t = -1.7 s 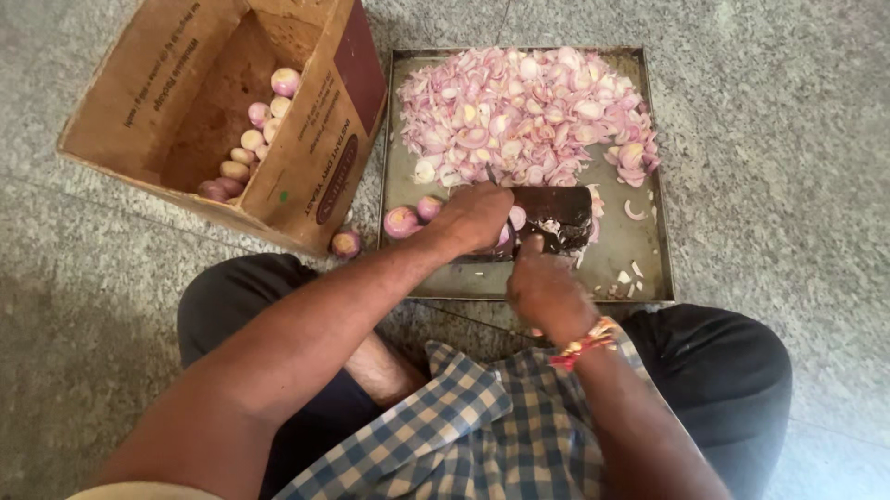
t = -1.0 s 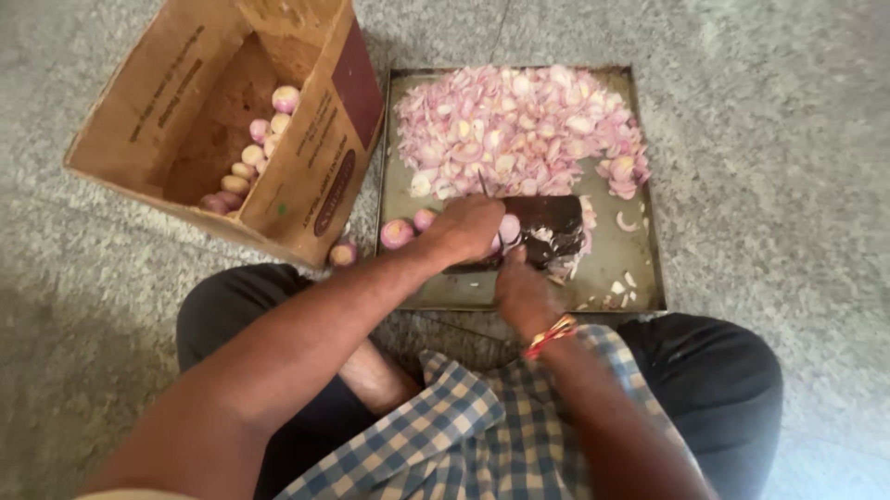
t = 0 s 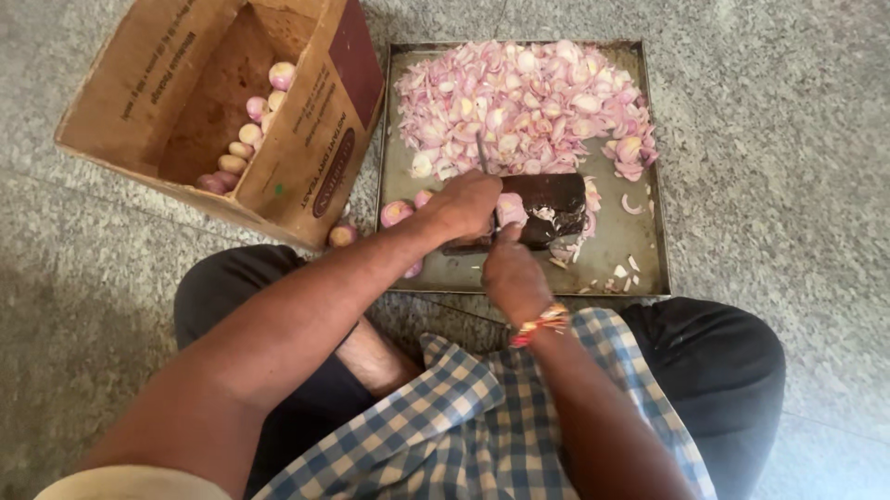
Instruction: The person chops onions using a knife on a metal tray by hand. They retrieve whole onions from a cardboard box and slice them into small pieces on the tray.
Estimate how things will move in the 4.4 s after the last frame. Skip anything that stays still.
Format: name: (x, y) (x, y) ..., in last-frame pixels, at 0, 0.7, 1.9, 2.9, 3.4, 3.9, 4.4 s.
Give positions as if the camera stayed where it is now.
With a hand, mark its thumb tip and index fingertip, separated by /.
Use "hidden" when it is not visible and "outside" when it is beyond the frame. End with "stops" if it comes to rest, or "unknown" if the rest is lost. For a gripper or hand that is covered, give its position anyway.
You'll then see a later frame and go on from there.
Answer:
dark-bladed kitchen knife: (494, 208) (507, 215) (503, 207) (501, 198) (504, 212) (498, 207) (519, 210)
peeled red onion: (495, 211) (495, 203) (508, 204) (500, 200) (512, 202) (511, 194) (522, 197)
left hand: (482, 220)/(486, 206) (488, 210)/(483, 193) (498, 217)/(497, 202) (494, 202)/(493, 201) (497, 196)/(497, 194) (494, 186)/(497, 186) (506, 183)/(509, 182)
right hand: (496, 262)/(511, 239) (524, 254)/(533, 247) (514, 245)/(525, 230) (514, 256)/(528, 228) (505, 239)/(516, 225) (510, 241)/(522, 225) (530, 256)/(544, 228)

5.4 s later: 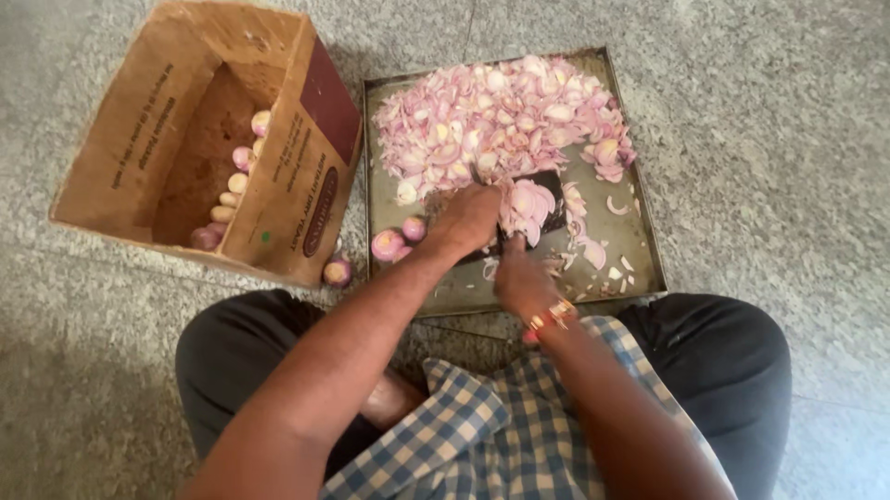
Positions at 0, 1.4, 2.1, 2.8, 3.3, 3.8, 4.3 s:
dark-bladed kitchen knife: (499, 229) (487, 244) (508, 243) (499, 228) (481, 227) stops
peeled pink onion with yellow end: (387, 244) (381, 241) (424, 203) (463, 226) (460, 226) (467, 222) (473, 222)
left hand: (494, 201)/(494, 203) (402, 252)/(395, 226) (448, 214)/(424, 185) (472, 224)/(474, 224) (475, 223)/(472, 225) (466, 223)/(471, 220) (472, 227)/(475, 226)
right hand: (506, 262)/(517, 236) (522, 293)/(529, 271) (521, 297)/(535, 273) (518, 266)/(525, 255) (498, 265)/(506, 248) (503, 274)/(517, 234) (495, 256)/(505, 230)

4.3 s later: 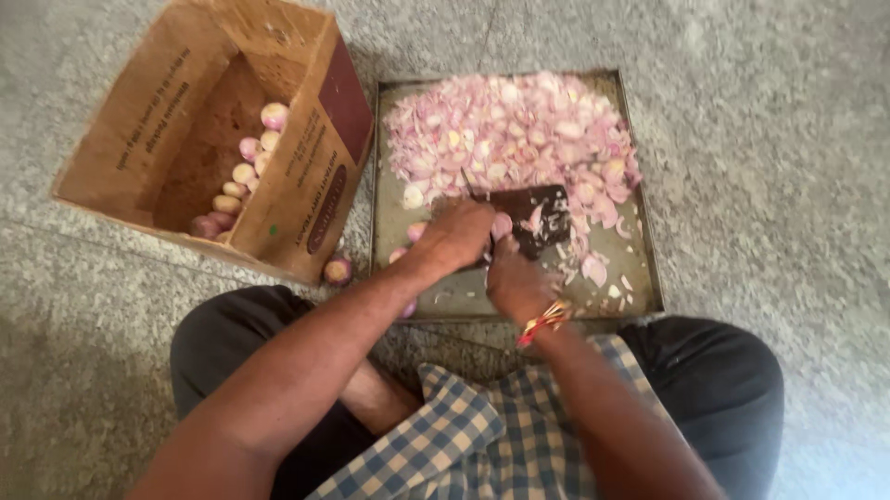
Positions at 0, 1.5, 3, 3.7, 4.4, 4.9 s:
dark-bladed kitchen knife: (489, 233) (502, 232) (499, 236) (500, 238) (497, 231) (513, 227)
peeled pink onion with yellow end: (488, 228) (503, 229) stops
left hand: (480, 232)/(483, 230) (491, 234)/(489, 233) (489, 233)/(490, 229) (496, 219)/(493, 224) (493, 207)/(491, 206) (497, 207)/(496, 205)
right hand: (501, 261)/(512, 236) (517, 264)/(524, 251) (501, 272)/(517, 249) (508, 271)/(524, 250) (503, 269)/(516, 250) (522, 271)/(534, 248)

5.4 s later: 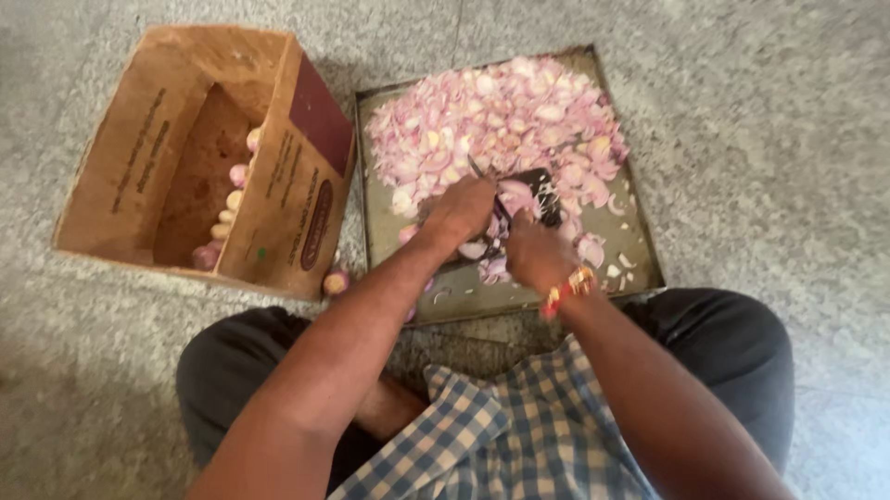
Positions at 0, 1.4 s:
right hand: (522, 254)/(528, 232) (495, 252)/(506, 229)

